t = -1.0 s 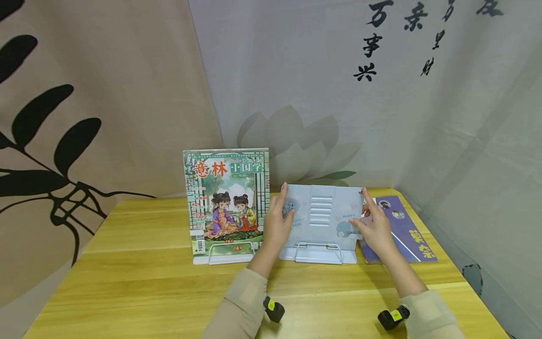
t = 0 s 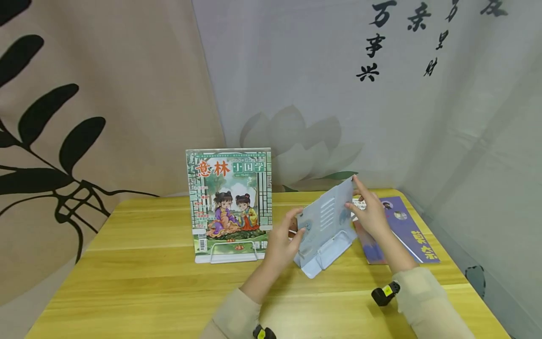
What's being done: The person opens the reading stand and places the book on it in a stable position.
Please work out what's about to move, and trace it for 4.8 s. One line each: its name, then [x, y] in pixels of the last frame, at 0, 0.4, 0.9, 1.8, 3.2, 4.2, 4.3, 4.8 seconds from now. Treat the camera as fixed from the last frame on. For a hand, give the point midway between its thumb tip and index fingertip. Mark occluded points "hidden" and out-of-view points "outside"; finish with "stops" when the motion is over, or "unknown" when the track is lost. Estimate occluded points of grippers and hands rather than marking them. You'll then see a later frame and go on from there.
light blue reading stand: [326, 226] [329, 231] [333, 232] [338, 235] [335, 233] [327, 236] stops
left hand: [299, 220] [316, 232] [335, 238] [321, 233] [304, 249] stops
right hand: [345, 190] [341, 188] [336, 183] [342, 187] [330, 184] [306, 190] stops

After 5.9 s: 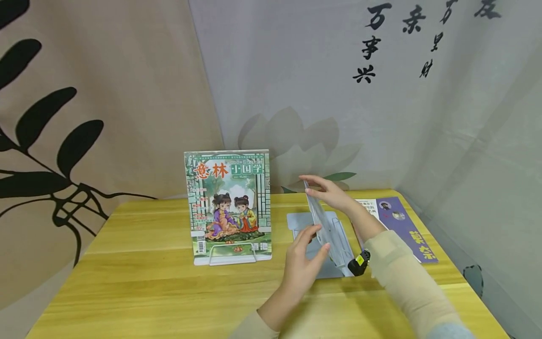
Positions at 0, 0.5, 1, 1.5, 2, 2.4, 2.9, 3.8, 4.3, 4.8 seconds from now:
light blue reading stand: [325, 233] [323, 234] [322, 237] [321, 237] [320, 237] [318, 236] [316, 230] [315, 218] stops
left hand: [321, 235] [308, 233] [294, 227] [285, 218] [282, 206] [284, 206] [284, 200] [284, 188] [287, 192] [296, 209]
right hand: [298, 184] [304, 183] [316, 189] [327, 192] [335, 197] [337, 201] [337, 198] [334, 186] [335, 189] [353, 204]

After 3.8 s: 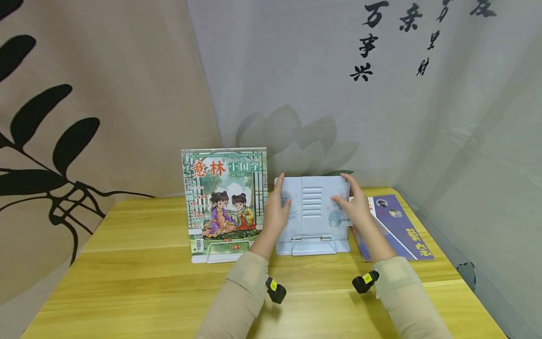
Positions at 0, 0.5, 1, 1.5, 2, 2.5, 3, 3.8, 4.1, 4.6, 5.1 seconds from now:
purple and white art book: [390, 227] [390, 227] [390, 227] [390, 227] [390, 227] [387, 227] [386, 228] [391, 238] [392, 238] [395, 238] [398, 235]
left hand: [282, 187] [285, 190] [294, 207] [330, 232] [356, 245] [361, 243] [360, 243] [363, 251] [364, 252] [364, 252] [358, 240]
right hand: [332, 185] [333, 187] [351, 202] [377, 219] [399, 225] [403, 229] [402, 233] [405, 243] [405, 244] [416, 235] [426, 230]

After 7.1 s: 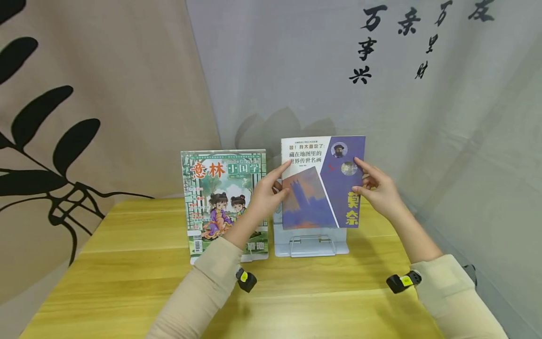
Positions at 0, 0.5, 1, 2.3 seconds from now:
purple and white art book: [322, 183] [314, 179] [313, 184] [312, 208]
left hand: [286, 176] [281, 172] [280, 175] [281, 196]
right hand: [348, 174] [339, 169] [336, 174] [333, 197]

